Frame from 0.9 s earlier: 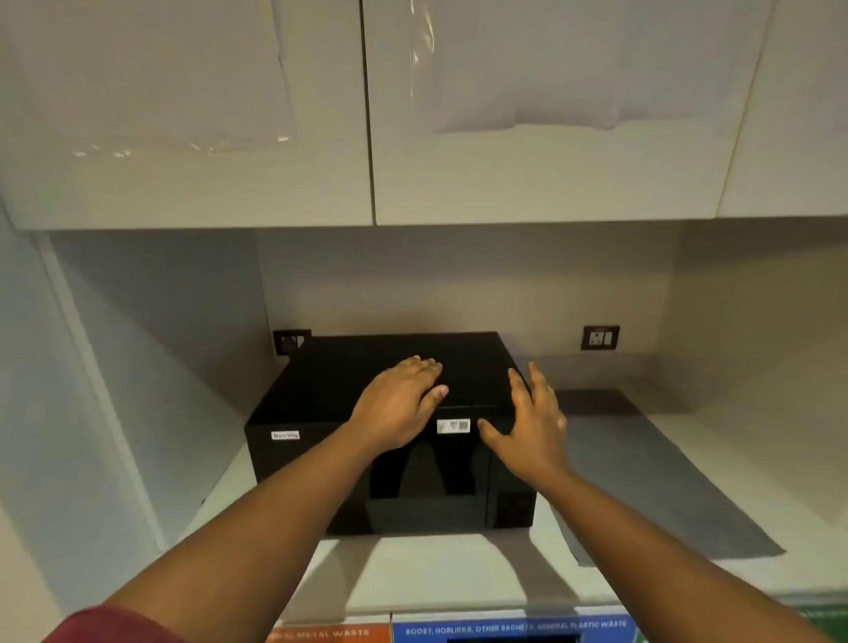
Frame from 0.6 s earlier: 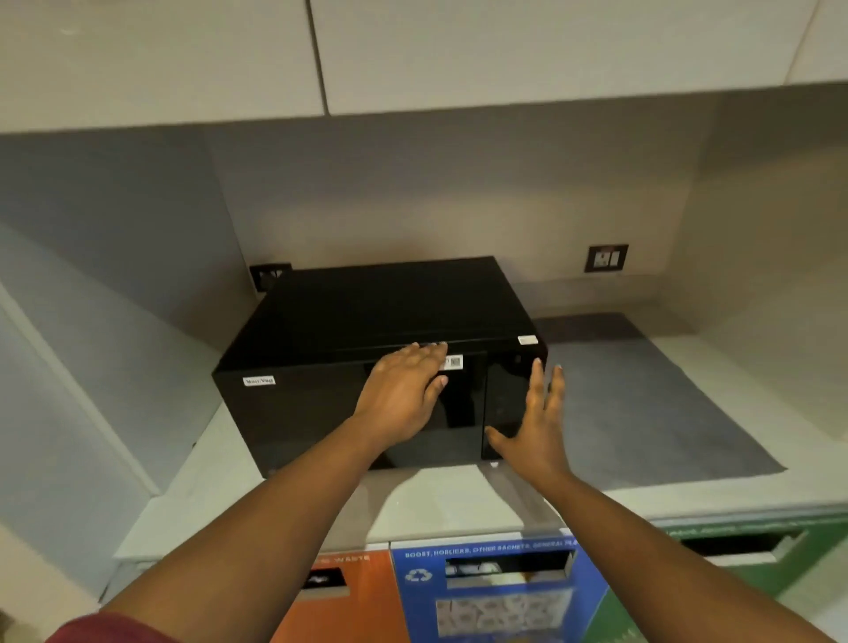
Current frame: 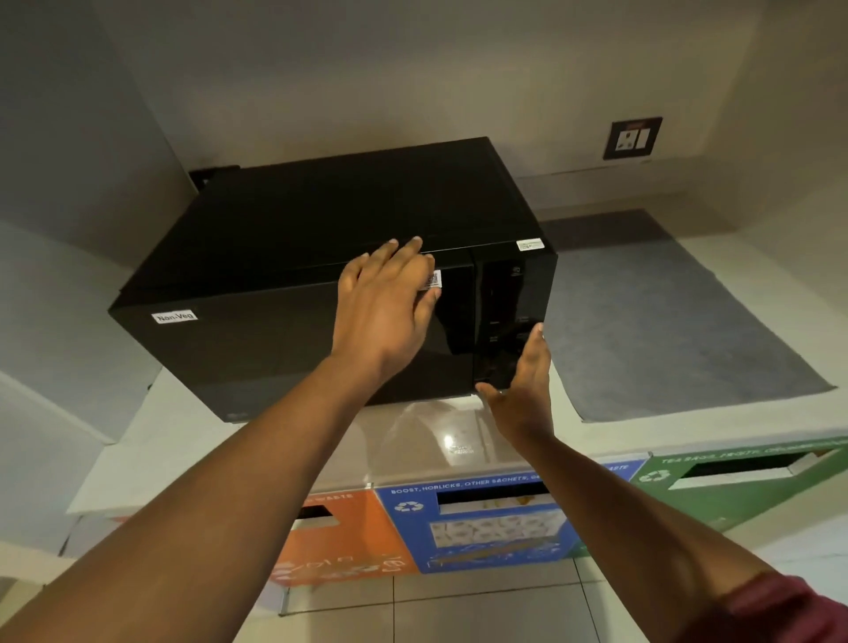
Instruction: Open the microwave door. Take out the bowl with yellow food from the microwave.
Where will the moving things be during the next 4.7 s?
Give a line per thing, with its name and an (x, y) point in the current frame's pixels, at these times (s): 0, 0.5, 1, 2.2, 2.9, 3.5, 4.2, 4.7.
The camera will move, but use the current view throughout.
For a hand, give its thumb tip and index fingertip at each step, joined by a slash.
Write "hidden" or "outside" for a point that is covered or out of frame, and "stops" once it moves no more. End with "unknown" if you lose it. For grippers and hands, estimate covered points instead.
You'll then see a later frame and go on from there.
black microwave door: (315, 339) (316, 356) (319, 396) (108, 575) (117, 479) stops
glass bowl of yellow food: hidden hidden hidden (320, 307) (320, 307) (330, 302) (337, 301) (339, 331)
left hand: (431, 290)/(427, 266) (433, 297)/(428, 283) (406, 321)/(407, 345) (45, 452)/(53, 360) (232, 389)/(204, 353) (297, 303)/(300, 292) (309, 296)/(317, 290) (308, 325)/(308, 313)
right hand: (480, 385)/(537, 322) (479, 384)/(533, 328) (451, 297)/(454, 240) (404, 329)/(411, 240) (355, 353)/(358, 317) (346, 276)/(341, 273) (355, 289)/(348, 293) (358, 321)/(356, 309)

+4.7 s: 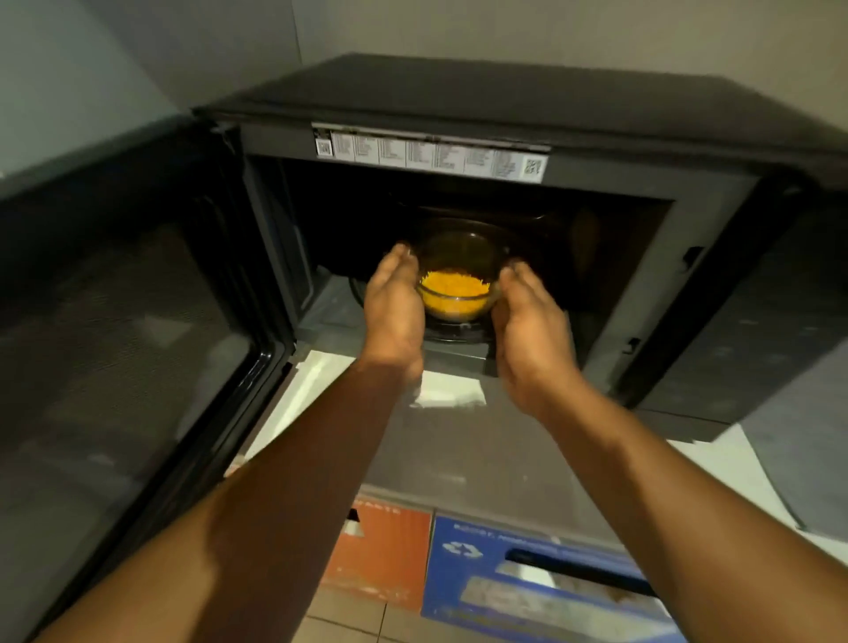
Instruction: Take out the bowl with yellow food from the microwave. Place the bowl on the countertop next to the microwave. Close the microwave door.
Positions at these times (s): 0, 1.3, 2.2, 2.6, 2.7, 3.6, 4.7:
black microwave door: (113, 371) (113, 371) (113, 371) (113, 371) (113, 371) (162, 412) (441, 288)
glass bowl of yellow food: (457, 281) outside outside outside stops
left hand: (417, 261)/(417, 247) outside outside outside outside (178, 199)/(179, 109) (596, 168)/(599, 116)
right hand: (498, 269)/(490, 256) outside outside outside outside (822, 210)/(828, 165) outside/(835, 127)

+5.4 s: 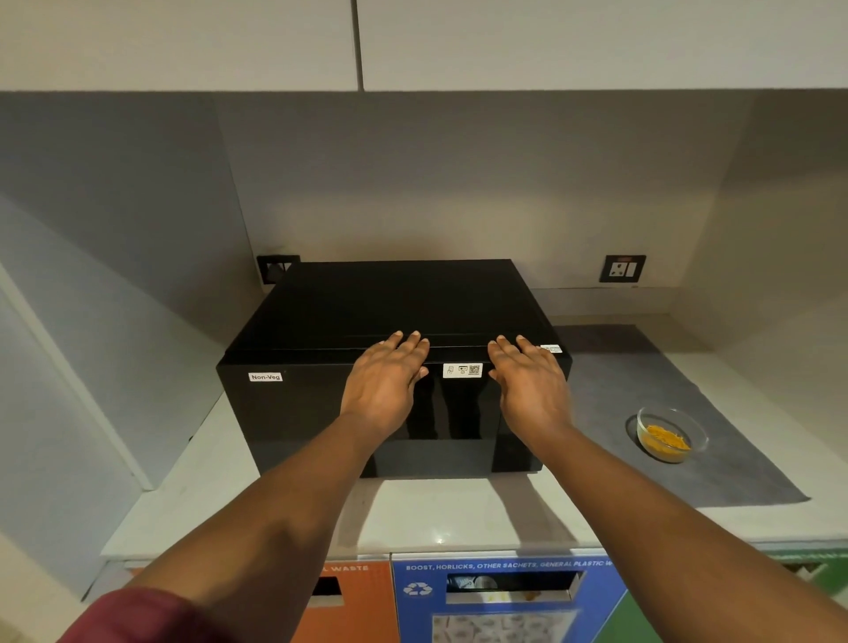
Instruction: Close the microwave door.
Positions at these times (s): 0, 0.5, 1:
left hand: (419, 365)/(424, 336) (419, 364)/(424, 337) (401, 376)/(425, 330)

